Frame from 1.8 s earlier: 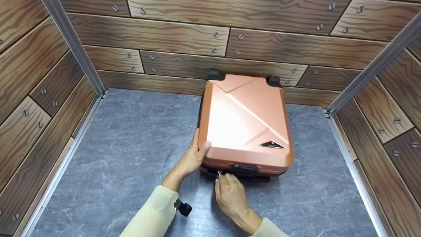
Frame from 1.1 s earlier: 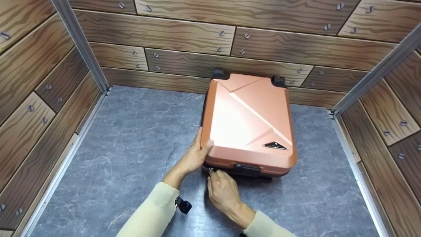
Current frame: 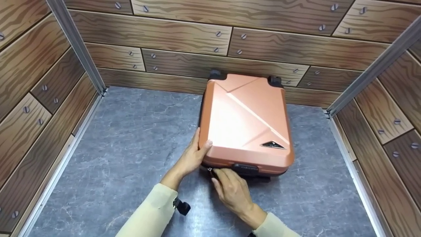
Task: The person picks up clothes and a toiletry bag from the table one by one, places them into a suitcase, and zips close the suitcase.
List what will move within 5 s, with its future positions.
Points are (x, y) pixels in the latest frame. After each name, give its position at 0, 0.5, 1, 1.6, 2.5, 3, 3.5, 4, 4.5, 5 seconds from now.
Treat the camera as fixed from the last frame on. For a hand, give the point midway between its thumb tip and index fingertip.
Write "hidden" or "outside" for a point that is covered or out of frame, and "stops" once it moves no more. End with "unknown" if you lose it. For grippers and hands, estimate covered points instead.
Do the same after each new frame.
left hand: (211, 136) (211, 136) (211, 137) (204, 162) (213, 172) (213, 174) (203, 168) (200, 166) (199, 164) (210, 174)
right hand: (220, 175) (234, 165) (241, 157) (241, 152) (240, 155) (241, 155) (242, 156) (242, 156) (245, 160) (262, 170)

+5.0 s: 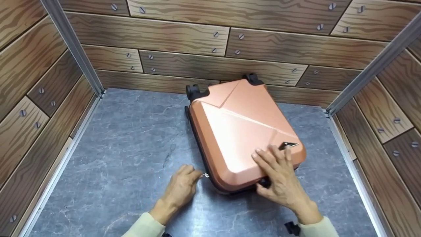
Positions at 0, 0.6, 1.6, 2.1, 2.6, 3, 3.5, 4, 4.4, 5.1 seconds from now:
rose-gold hard-shell suitcase: (245, 134) (248, 134) (241, 134) (230, 134) (230, 135) (231, 134) (233, 134) (235, 132) stops
left hand: (209, 176) (219, 181) (226, 186) (233, 193) (234, 192) (228, 186) (214, 175) (208, 172) (197, 170) (197, 167)
right hand: (261, 171) (273, 155) (300, 139) (281, 135) (245, 166) (248, 164) (258, 165) (270, 162) (273, 160) (267, 160)

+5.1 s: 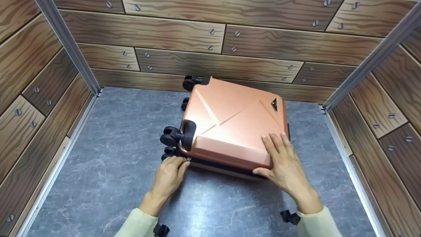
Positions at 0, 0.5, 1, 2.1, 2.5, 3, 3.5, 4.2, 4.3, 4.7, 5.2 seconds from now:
left hand: (195, 164) (192, 164) (182, 160) (185, 157) (184, 155) (174, 141) (182, 142) (208, 170) (209, 172) (196, 153) (184, 105)
right hand: (264, 156) (263, 155) (264, 156) (268, 153) (269, 149) (270, 150) (273, 150) (282, 138) (282, 137) (280, 141) (262, 154)

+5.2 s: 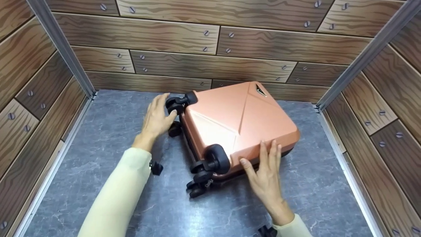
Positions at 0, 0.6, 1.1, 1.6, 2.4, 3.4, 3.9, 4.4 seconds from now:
rose-gold hard-shell suitcase: (237, 129) (236, 127) (228, 124) (226, 123) (221, 122) stops
left hand: (180, 106) (183, 110) (176, 126) (185, 146) (185, 151) (190, 145) stops
right hand: (258, 152) (260, 150) (264, 140) (274, 133) (270, 130) (266, 168) (267, 175) (264, 172)

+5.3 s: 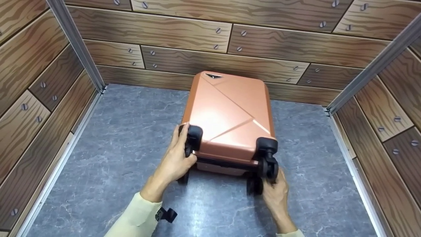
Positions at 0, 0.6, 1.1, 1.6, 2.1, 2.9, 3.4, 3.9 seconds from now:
right hand: (269, 171) (260, 176) (255, 178) (247, 177) stops

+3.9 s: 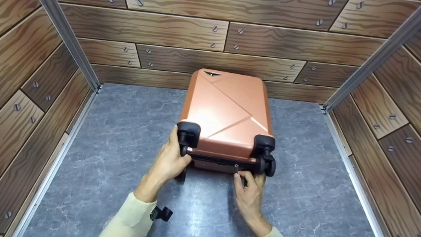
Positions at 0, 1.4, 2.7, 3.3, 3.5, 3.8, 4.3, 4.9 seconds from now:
left hand: (188, 143) (188, 143) (188, 143) (189, 143) (191, 144) (192, 160) (229, 173) (236, 170)
right hand: (242, 176) (242, 174) (237, 173) (233, 168) (240, 160) (253, 142) (248, 140) (248, 141)

